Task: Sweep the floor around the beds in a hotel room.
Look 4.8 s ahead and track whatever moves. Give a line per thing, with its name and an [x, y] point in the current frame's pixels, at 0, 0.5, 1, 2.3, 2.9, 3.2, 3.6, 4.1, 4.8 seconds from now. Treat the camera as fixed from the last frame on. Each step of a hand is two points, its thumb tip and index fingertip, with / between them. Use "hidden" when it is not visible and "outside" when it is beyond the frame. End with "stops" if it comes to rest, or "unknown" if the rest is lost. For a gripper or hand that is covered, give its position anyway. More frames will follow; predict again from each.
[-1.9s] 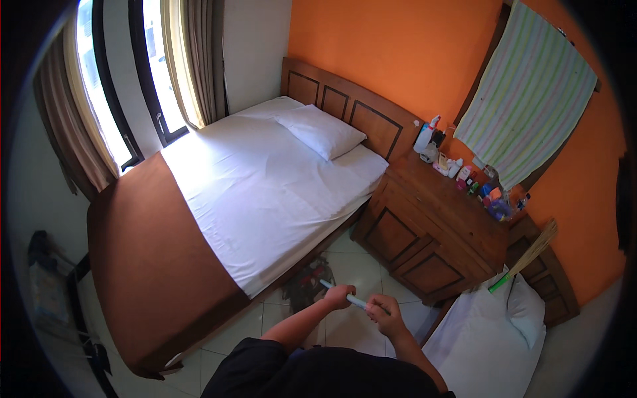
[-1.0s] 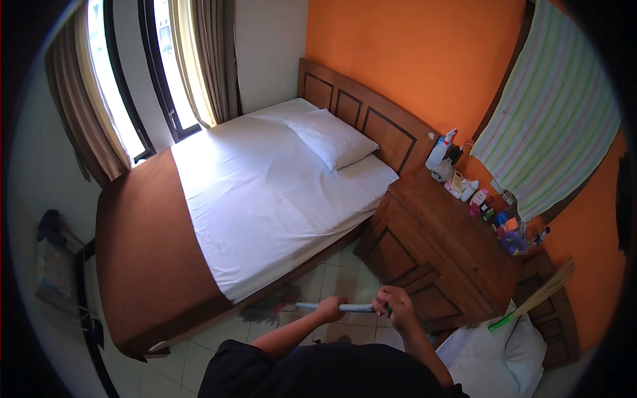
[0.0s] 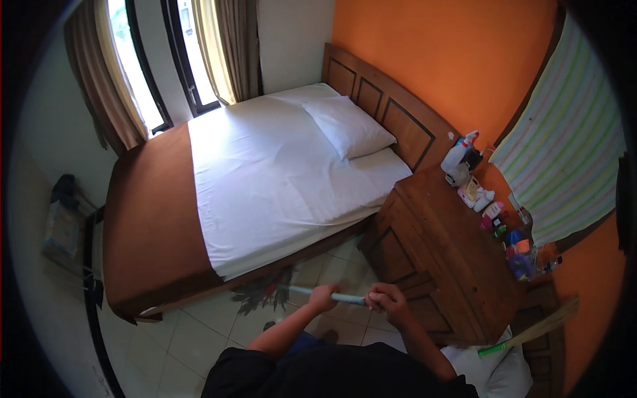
string mop with pale blue handle: [302, 290] [307, 282] [286, 309] [276, 313] [279, 324] [273, 347] [347, 332] [305, 369] [342, 338]
left hand: [336, 298]/[337, 293] [338, 294]/[338, 291] [320, 314]/[319, 310] [321, 328]/[327, 321] [315, 339]/[316, 336] [317, 357]/[320, 353] [360, 346]/[361, 341] [347, 372]/[342, 370] [361, 352]/[356, 349]
right hand: [372, 296]/[371, 303] [364, 301]/[366, 304] [368, 302]/[364, 310] [350, 343]/[345, 352] [336, 367]/[332, 374] [369, 374]/[364, 383] [360, 387]/[361, 388] outside [352, 388]/[354, 391]

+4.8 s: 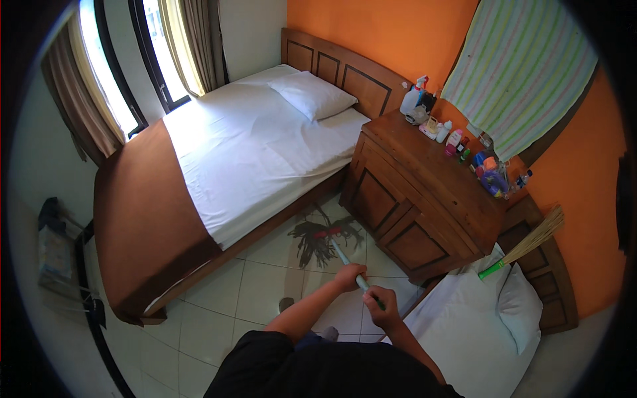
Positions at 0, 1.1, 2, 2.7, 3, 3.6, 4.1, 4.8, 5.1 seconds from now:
string mop with pale blue handle: [344, 259] [295, 222] [310, 197] [377, 209] [338, 194] [384, 228] [345, 201] [421, 246] [414, 234]
left hand: [366, 279]/[360, 276] [326, 248]/[322, 242] [339, 217]/[340, 209] [386, 228]/[383, 227] [364, 227]/[363, 223] [384, 276]/[390, 274] [348, 248]/[353, 244] [396, 272]/[403, 273] [397, 273]/[401, 272]
right hand: [368, 296]/[372, 301] [305, 246]/[309, 253] [339, 198]/[340, 206] [396, 173]/[398, 186] [385, 198]/[384, 213] [405, 213]/[401, 227] [372, 211]/[365, 220] [404, 223]/[403, 233] [432, 236]/[430, 246]

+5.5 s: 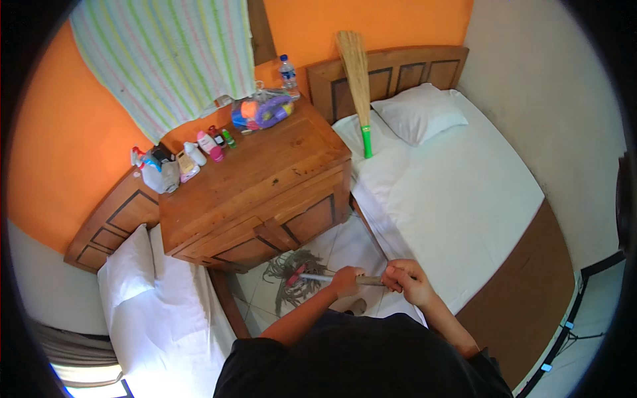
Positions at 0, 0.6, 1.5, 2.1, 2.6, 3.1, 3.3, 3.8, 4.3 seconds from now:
string mop with pale blue handle: [322, 278] [385, 261] [392, 276] [310, 296] [361, 325] [307, 346] [271, 352] [359, 361] [384, 382]
left hand: [361, 284]/[362, 277] [406, 289]/[405, 281] [414, 299]/[416, 292] [349, 313]/[348, 306] [396, 336]/[397, 330] [355, 355]/[354, 347] [317, 351]/[315, 343] [395, 359]/[398, 350] [409, 376]/[409, 368]
right hand: [389, 269]/[393, 284] [437, 288]/[435, 301] [434, 302]/[436, 320] [351, 350]/[356, 353] [389, 377]/[389, 385] outside [324, 383]/[326, 386] outside outside

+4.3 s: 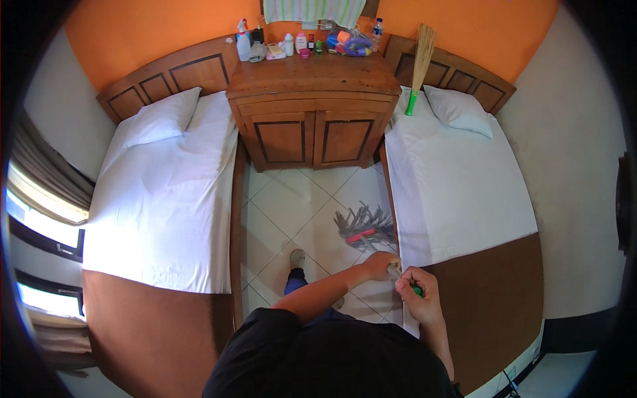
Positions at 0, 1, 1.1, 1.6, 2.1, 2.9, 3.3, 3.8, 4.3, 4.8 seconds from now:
string mop with pale blue handle: [378, 250] [386, 264] [396, 266] [332, 252] [291, 223] [260, 197] [269, 209] [292, 206] [274, 264] [364, 271]
left hand: [392, 279]/[394, 270] [402, 286]/[403, 280] [405, 288]/[405, 282] [369, 273]/[367, 267] [331, 245]/[328, 241] [300, 217]/[297, 213] [318, 228]/[318, 222] [330, 231]/[327, 225] [320, 271]/[311, 260] [401, 285]/[403, 271]
right hand: [397, 281]/[406, 290] [411, 294]/[415, 305] [398, 296]/[406, 303] [395, 277]/[392, 289] [341, 249]/[342, 258] [292, 212]/[295, 220] [325, 199]/[324, 211] [296, 211]/[309, 221] [337, 263]/[343, 273] [438, 273]/[434, 288]

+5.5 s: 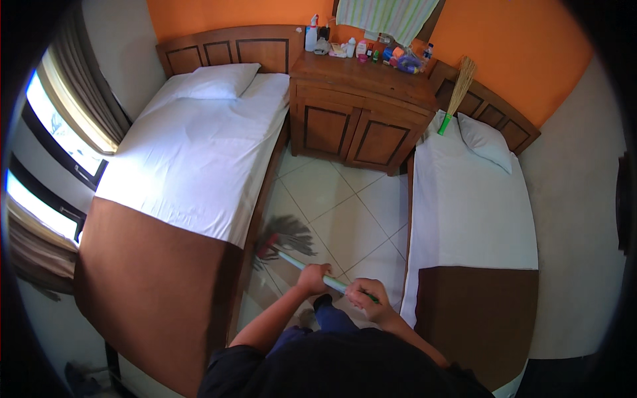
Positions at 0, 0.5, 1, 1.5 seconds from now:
string mop with pale blue handle: [296, 262] [344, 288] [309, 303] [340, 326]
left hand: [335, 283]/[331, 275] [381, 303]/[381, 295] [348, 310]/[342, 305] [372, 327]/[365, 325]
right hand: [356, 292]/[356, 301] [393, 317]/[392, 324] [342, 345]/[352, 346] [393, 362]/[392, 367]

